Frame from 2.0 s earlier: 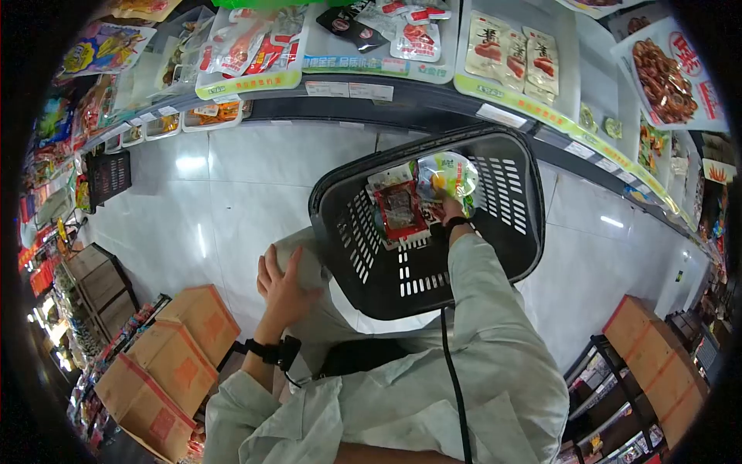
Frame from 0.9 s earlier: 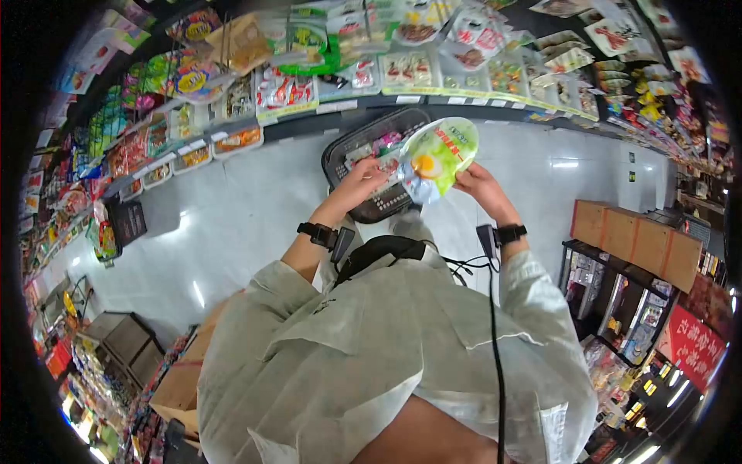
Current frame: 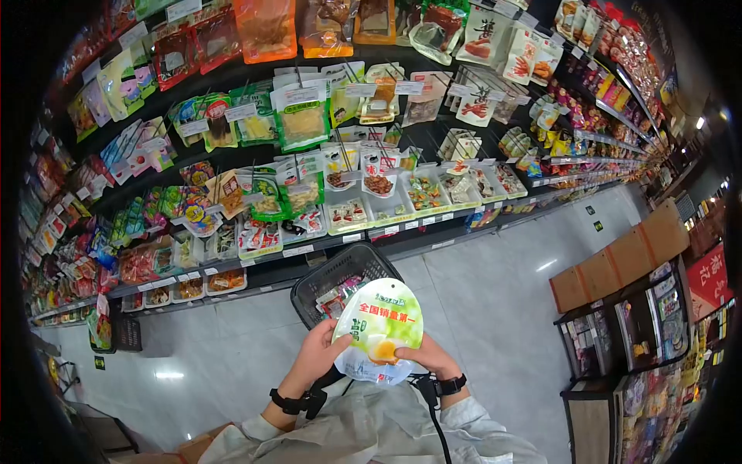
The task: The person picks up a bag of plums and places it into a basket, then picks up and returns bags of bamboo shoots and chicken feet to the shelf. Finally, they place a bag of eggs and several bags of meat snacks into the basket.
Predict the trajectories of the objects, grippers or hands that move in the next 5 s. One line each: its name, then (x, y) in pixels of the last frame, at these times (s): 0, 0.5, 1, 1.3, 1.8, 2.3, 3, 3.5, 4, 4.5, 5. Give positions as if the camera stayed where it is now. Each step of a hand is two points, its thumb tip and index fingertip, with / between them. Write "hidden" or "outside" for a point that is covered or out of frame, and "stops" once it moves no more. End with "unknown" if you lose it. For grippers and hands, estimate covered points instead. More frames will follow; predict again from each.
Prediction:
green oval egg snack bag: (379, 331) (382, 343) (467, 361) (519, 358) (552, 321) (577, 256) (597, 215) (583, 192) (567, 148) (560, 133) (558, 127)
left hand: (350, 339)/(349, 330) (342, 357)/(345, 351) (430, 375)/(430, 368) (495, 368)/(492, 363) (539, 328)/(533, 318) (565, 262)/(560, 246) (595, 228)/(586, 212) (583, 203)/(575, 194) (564, 157)/(557, 149) (558, 140)/(552, 132) (555, 133)/(549, 125)
right hand: (395, 350)/(388, 328) (389, 365)/(392, 353) (472, 377)/(469, 364) (521, 372)/(517, 362) (554, 337)/(553, 330) (582, 268)/(579, 265) (603, 225)/(598, 221) (601, 216)/(596, 210) (597, 191)/(594, 190) (569, 135)/(567, 133) (567, 127)/(566, 125)

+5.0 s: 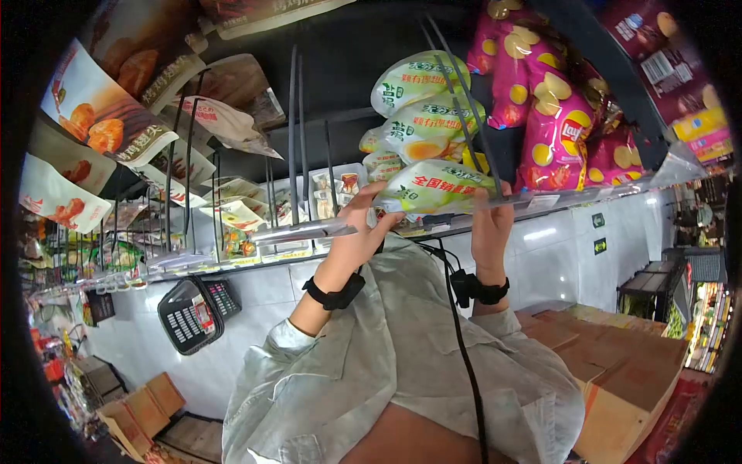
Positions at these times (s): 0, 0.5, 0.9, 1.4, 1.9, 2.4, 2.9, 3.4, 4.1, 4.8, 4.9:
green oval egg snack bag: (434, 189) (431, 195) (429, 179) (431, 134) stops
left hand: (399, 215)/(384, 185) (397, 213)/(387, 185) (397, 206)/(381, 175) (390, 176)/(365, 144) (338, 270)/(340, 255) (349, 368)/(353, 358) (333, 432)/(335, 424) (288, 452)/(288, 447) (227, 456)/(227, 451) (172, 413)/(171, 407) (166, 409)/(165, 402)
right hand: (478, 191)/(481, 182) (481, 185)/(482, 172) (470, 172)/(478, 158) (442, 152)/(466, 131) (479, 287)/(479, 278) outside outside outside unknown

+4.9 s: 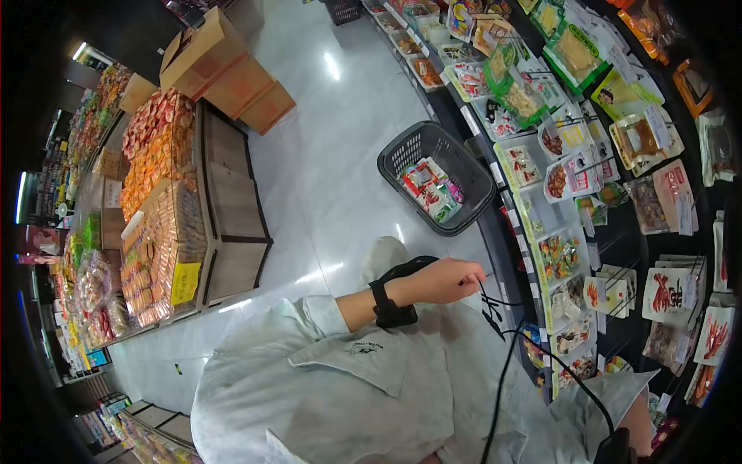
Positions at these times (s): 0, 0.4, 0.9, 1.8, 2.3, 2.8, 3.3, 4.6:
red and white meat snack bag: (420, 176) (420, 176) (420, 176) (420, 176) (420, 176) (420, 176) (420, 176) (435, 149)
left hand: (475, 288)/(480, 279) (465, 230)/(470, 225) (430, 196)/(438, 196) (374, 147)/(380, 148) (368, 96)/(373, 98) (414, 86)/(416, 90) (429, 135)/(429, 137) (428, 142)/(432, 146)

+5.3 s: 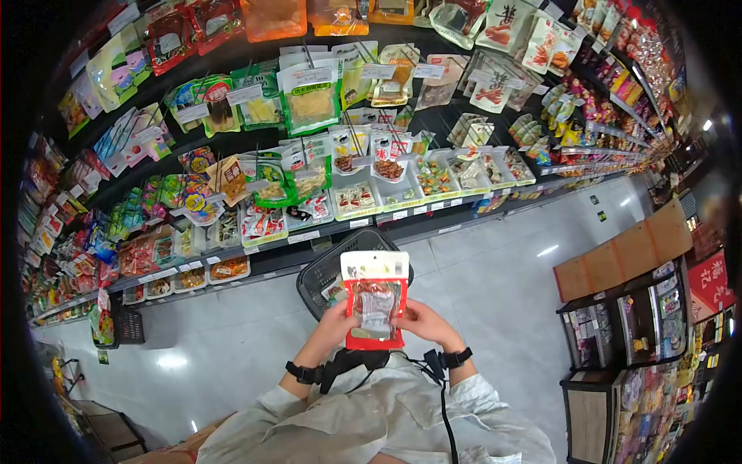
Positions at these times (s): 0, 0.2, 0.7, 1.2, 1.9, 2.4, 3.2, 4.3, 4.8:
red and white meat snack bag: (374, 302) (386, 334) (446, 350) (492, 349) (517, 262) (561, 219) (540, 202) (552, 185) (552, 213)
left hand: (359, 320)/(368, 303) (368, 350)/(376, 334) (434, 362)/(434, 347) (493, 359)/(494, 343) (516, 263)/(520, 256) (558, 228)/(554, 218) (552, 216)/(531, 202) (546, 194)/(534, 180) (549, 236)/(538, 223)
right hand: (394, 323)/(387, 305) (404, 348)/(400, 334) (457, 361)/(454, 348) (499, 350)/(499, 343) (526, 271)/(523, 262) (568, 229)/(564, 224) (542, 217)/(536, 201) (556, 189)/(552, 176) (557, 209)/(550, 200)

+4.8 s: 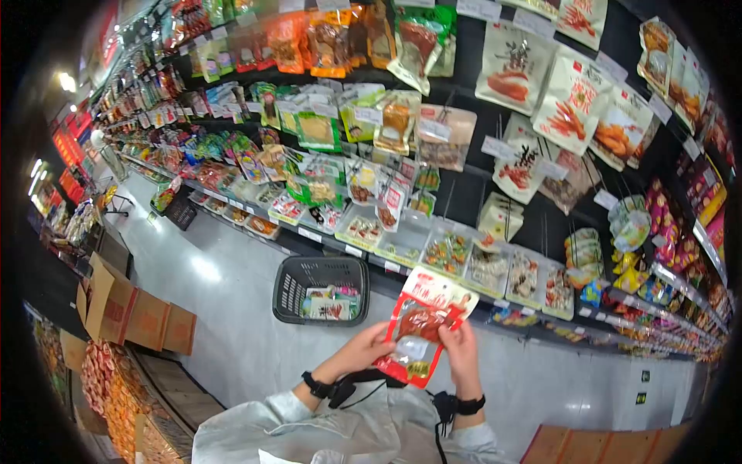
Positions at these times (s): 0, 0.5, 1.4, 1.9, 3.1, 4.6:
red and white meat snack bag: (424, 326) (381, 307) (260, 273) (204, 264) (171, 183) (209, 74)
left hand: (395, 346)/(403, 326) (359, 325)/(365, 311) (252, 297)/(255, 288) (194, 283)/(198, 275) (172, 187)/(179, 184) (204, 87)/(207, 81)
right hand: (442, 328)/(446, 312) (394, 306)/(398, 292) (267, 260)/(265, 252) (211, 255)/(211, 247) (170, 172)/(179, 167) (210, 66)/(212, 65)

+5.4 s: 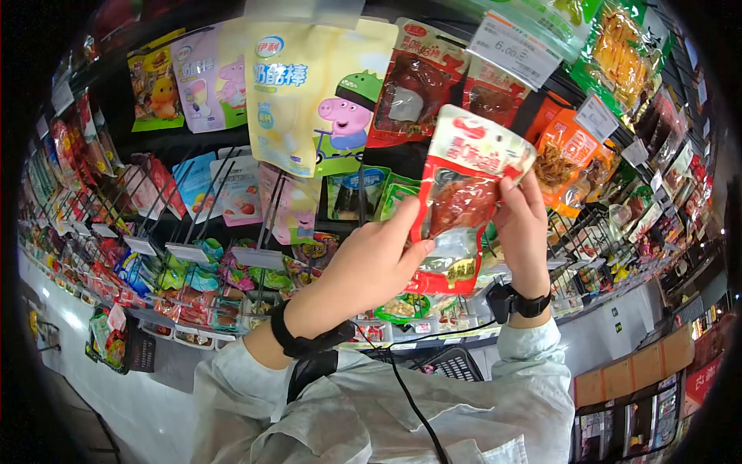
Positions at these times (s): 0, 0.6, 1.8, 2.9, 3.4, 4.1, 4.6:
red and white meat snack bag: (466, 203) (528, 164) (531, 151) (495, 120) (491, 126) stops
left hand: (428, 243)/(420, 213) (497, 196)/(489, 166) (496, 181)/(485, 148) (471, 139)/(456, 128) (453, 271)/(462, 213) (289, 445)/(293, 434) outside
right hand: (508, 180)/(506, 154) (587, 139)/(580, 126) (580, 124)/(580, 113) (512, 136)/(523, 114) (499, 225)/(499, 201) (363, 456)/(366, 449) outside

